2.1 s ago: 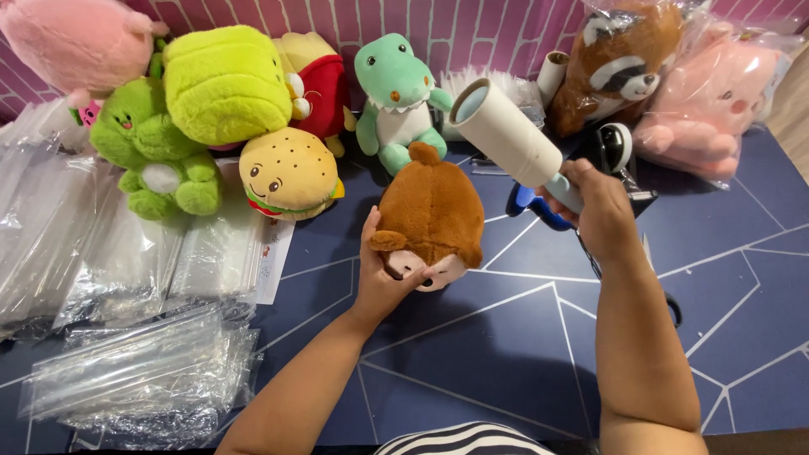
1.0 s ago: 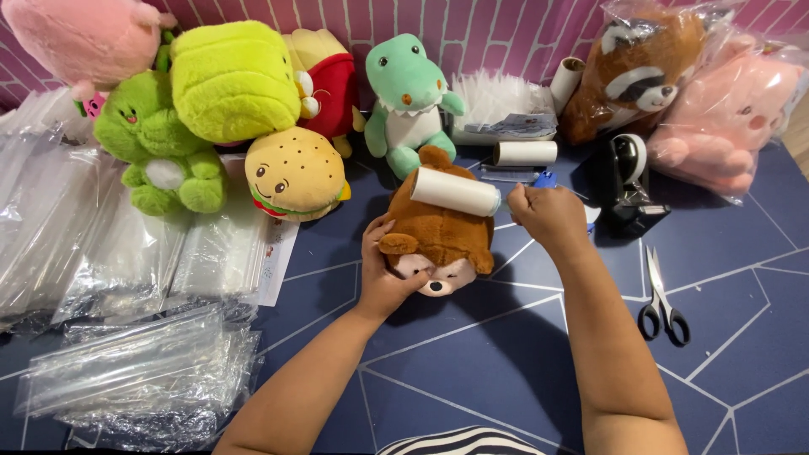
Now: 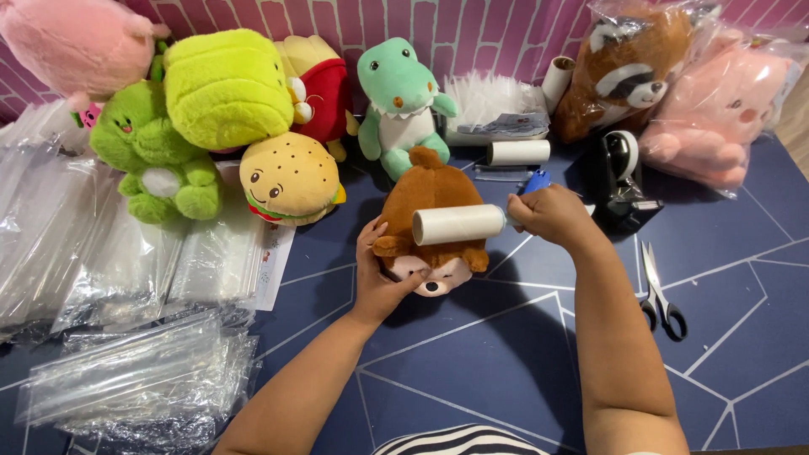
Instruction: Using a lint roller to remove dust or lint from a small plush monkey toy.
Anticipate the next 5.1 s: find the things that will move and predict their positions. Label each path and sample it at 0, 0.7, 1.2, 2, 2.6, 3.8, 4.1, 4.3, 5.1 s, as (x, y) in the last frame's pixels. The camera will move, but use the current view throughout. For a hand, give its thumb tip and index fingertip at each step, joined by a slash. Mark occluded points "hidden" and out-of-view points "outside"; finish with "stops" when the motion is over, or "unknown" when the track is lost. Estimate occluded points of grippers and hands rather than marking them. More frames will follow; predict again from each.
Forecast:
brown plush monkey: (434, 225) (435, 224) (416, 238) stops
lint roller with light blue handle: (459, 224) (462, 186) (465, 242) (477, 211) (455, 179) (485, 189) (481, 241) (464, 237) (467, 248)
left hand: (429, 270)/(387, 224) (412, 259)/(399, 229) (369, 255)/(381, 257) (371, 259)/(381, 258) (366, 259)/(380, 261) (359, 258)/(378, 262) (357, 259)/(377, 262) stops
right hand: (508, 200)/(520, 231) (505, 196)/(503, 221) (495, 217)/(508, 243) (504, 200)/(504, 225) (500, 191)/(501, 224) (516, 188)/(510, 214) (503, 212)/(511, 231) (493, 213)/(502, 235) (498, 202)/(508, 228)

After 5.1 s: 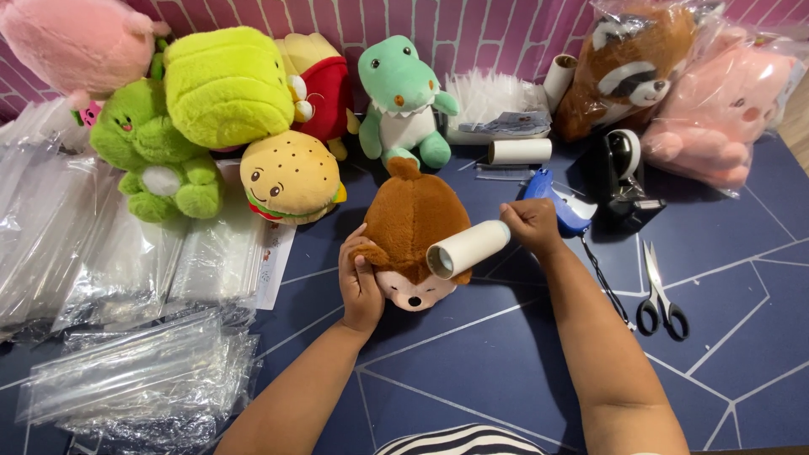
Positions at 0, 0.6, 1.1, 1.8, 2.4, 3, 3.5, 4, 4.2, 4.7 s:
lint roller with light blue handle: (469, 248) (465, 176) (449, 227) (436, 228) (460, 165) (435, 196) (537, 147) (461, 242) (459, 220) (482, 181)
left hand: (355, 254)/(378, 262) (358, 254)/(380, 261) (359, 254)/(378, 257) (387, 260)/(384, 251) stops
right hand: (500, 202)/(510, 228) (514, 183)/(514, 210) (506, 198)/(514, 226) (495, 192)/(520, 224) (520, 174)/(524, 206) (503, 185)/(511, 216) (540, 160)/(526, 200) (496, 213)/(515, 244) (500, 195)/(515, 233) (523, 173)/(520, 211)

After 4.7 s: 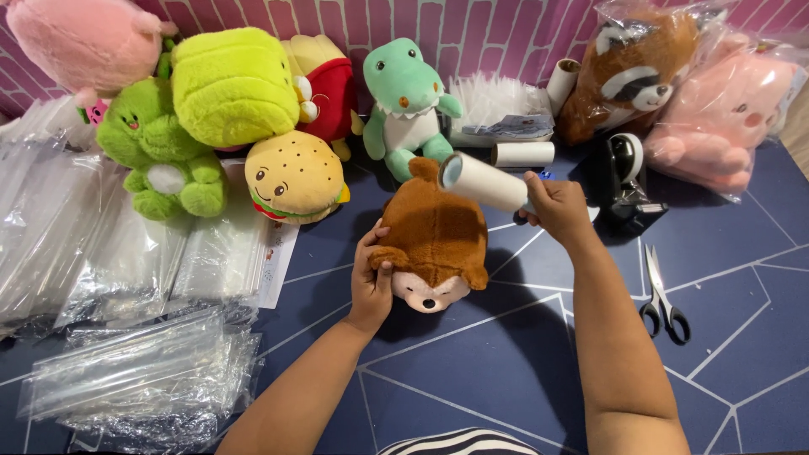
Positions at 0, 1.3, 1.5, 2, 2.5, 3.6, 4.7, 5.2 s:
lint roller with light blue handle: (485, 183) (454, 217) (457, 195) (474, 199) (458, 194) (453, 187) (454, 195) (470, 173)
left hand: (387, 259)/(395, 258) (389, 257)/(400, 255) (389, 258)/(400, 255) (407, 264)/(406, 254) (399, 259)/(405, 257) (403, 262)/(412, 261) stops
right hand: (527, 176)/(523, 213) (512, 195)/(519, 230) (516, 186)/(518, 219) (530, 180)/(531, 217) (518, 186)/(522, 219) (514, 184)/(518, 216) (515, 188)/(521, 221) (532, 169)/(527, 211)

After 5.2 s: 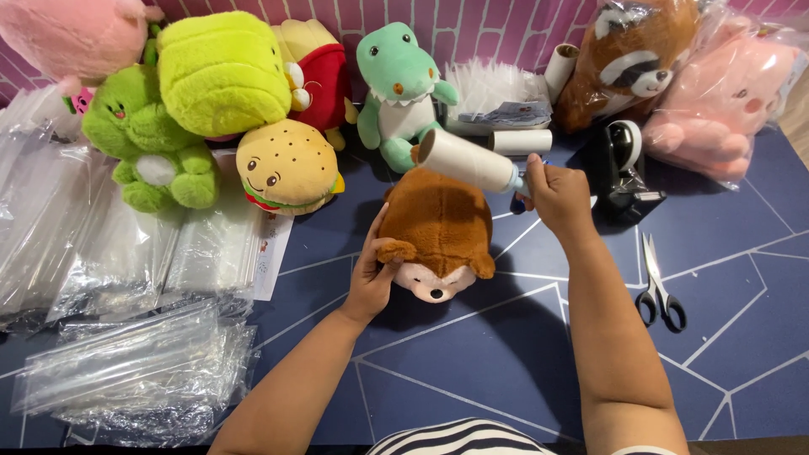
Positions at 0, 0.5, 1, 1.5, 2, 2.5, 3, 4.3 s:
brown plush monkey: (436, 227) (435, 227) (438, 227) (437, 226) (437, 226) (438, 226) (424, 217) (399, 222)
lint roller with light blue handle: (466, 161) (445, 229) (456, 152) (503, 160) (453, 201) (461, 152) (586, 139) (483, 199)
left hand: (400, 253)/(405, 250) (403, 257)/(406, 256) (403, 256)/(406, 253) (403, 254)/(408, 253) (400, 253)/(403, 251) (400, 252)/(405, 257) (367, 224)/(375, 220) (328, 232)/(331, 211)
right hand: (529, 156)/(524, 199) (499, 200)/(515, 238) (513, 169)/(507, 205) (522, 169)/(519, 198) (501, 184)/(510, 223) (517, 167)/(514, 200) (575, 178)/(544, 213) (503, 244)/(484, 267)

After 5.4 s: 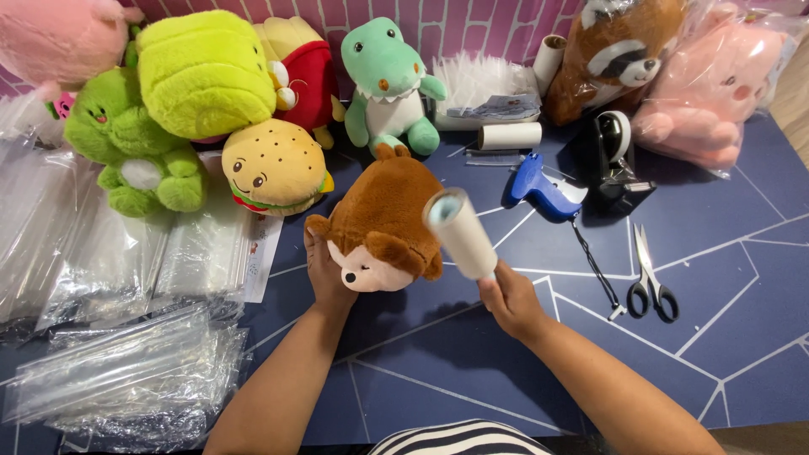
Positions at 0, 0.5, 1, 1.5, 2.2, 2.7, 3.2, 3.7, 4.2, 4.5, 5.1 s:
lint roller with light blue handle: (461, 234) (421, 263) (430, 249) (442, 233) (444, 231) (445, 229) (445, 229) (446, 228) (448, 226) (450, 221) (479, 231)
left hand: (307, 232)/(325, 211) (321, 227)/(338, 215) (323, 226)/(337, 215) (324, 232)/(349, 237) (328, 234)/(352, 241) stops
right hand: (485, 274)/(479, 283) (459, 295)/(464, 279) (466, 285)/(470, 274) (472, 278)/(480, 267) (473, 274)/(480, 261) (473, 272)/(476, 258) (473, 270)/(476, 255) (473, 270)/(476, 254) (474, 267)/(476, 252) (476, 264)/(480, 251) (507, 267)/(497, 261)

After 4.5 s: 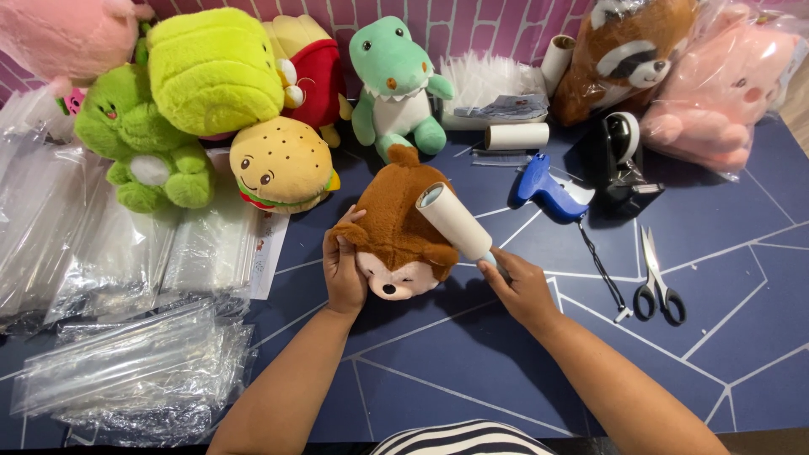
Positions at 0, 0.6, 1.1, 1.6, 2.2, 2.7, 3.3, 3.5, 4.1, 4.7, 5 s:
lint roller with light blue handle: (455, 221) (484, 231) (434, 270) (437, 261) (441, 255) (452, 232) (454, 228) (457, 221) (480, 221) (470, 202) (476, 212)
right hand: (480, 265)/(485, 251) (512, 268)/(502, 261) (476, 286)/(472, 271) (477, 282)/(473, 269) (480, 278)/(475, 268) (488, 266)/(482, 257) (486, 263)/(484, 252) (488, 260)/(486, 248) (507, 259)/(502, 256) (495, 247)/(495, 238) (504, 252)/(500, 242)

